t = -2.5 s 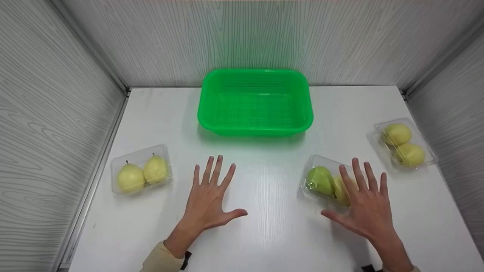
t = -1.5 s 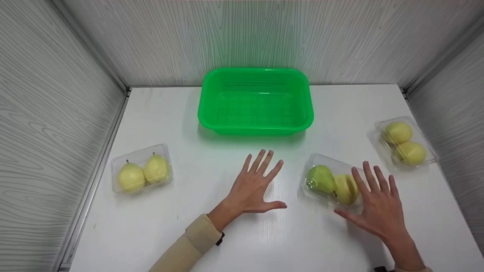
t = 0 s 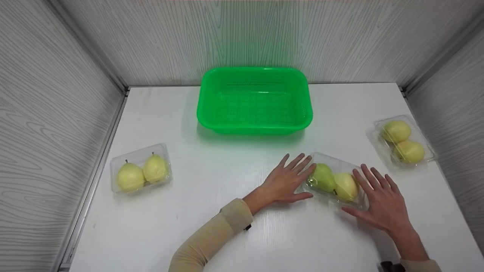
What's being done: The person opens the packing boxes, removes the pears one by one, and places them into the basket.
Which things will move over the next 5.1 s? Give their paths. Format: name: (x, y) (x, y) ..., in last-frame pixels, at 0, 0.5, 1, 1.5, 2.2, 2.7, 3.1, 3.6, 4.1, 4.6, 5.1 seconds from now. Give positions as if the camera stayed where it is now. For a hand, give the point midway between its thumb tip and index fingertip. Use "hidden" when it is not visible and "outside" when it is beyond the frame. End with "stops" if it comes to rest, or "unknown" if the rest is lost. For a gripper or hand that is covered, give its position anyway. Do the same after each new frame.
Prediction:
clear plastic clamshell box: (334, 181) (328, 180) (318, 179) (307, 178) (292, 179) (282, 181) (276, 182) stops
yellow pear: (345, 187) (339, 185) (330, 184) (318, 184) (303, 186) (293, 188) (287, 190) stops
green pear: (321, 178) (315, 177) (306, 176) (295, 175) (280, 175) (270, 176) (266, 177) stops
right hand: (344, 185) (338, 185) (329, 184) (318, 184) (305, 187) (298, 191) (294, 194) (290, 194) (295, 192) (297, 194) (297, 195)

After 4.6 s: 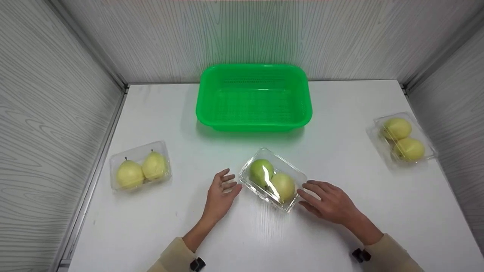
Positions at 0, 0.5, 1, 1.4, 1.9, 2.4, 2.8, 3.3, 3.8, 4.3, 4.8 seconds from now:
left hand: (233, 173) (239, 183) (246, 180) (248, 181) stops
right hand: (295, 192) (296, 193) (293, 195) (289, 197) (287, 197) (283, 198) stops

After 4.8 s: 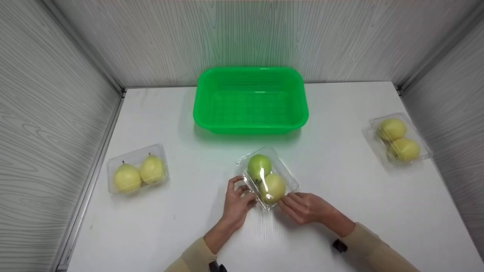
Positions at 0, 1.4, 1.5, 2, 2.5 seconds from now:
right hand: (278, 199) (282, 192) (288, 183) (297, 182) (309, 178)

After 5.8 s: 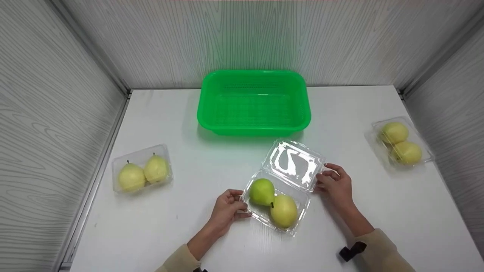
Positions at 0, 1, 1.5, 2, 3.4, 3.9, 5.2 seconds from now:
yellow pear: (284, 211) (288, 207) (290, 203) (292, 200) stops
left hand: (242, 196) (247, 183) (250, 184) stops
right hand: (317, 167) (310, 157) (305, 152) (300, 148) (304, 152) (298, 166) (282, 194)

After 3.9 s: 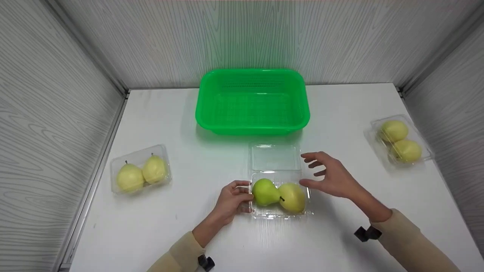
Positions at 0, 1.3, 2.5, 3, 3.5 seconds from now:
yellow pear: (291, 197) (290, 197) (291, 194) (293, 184) (292, 163)
right hand: (297, 165) (281, 193) (280, 194) (285, 182) (284, 163)

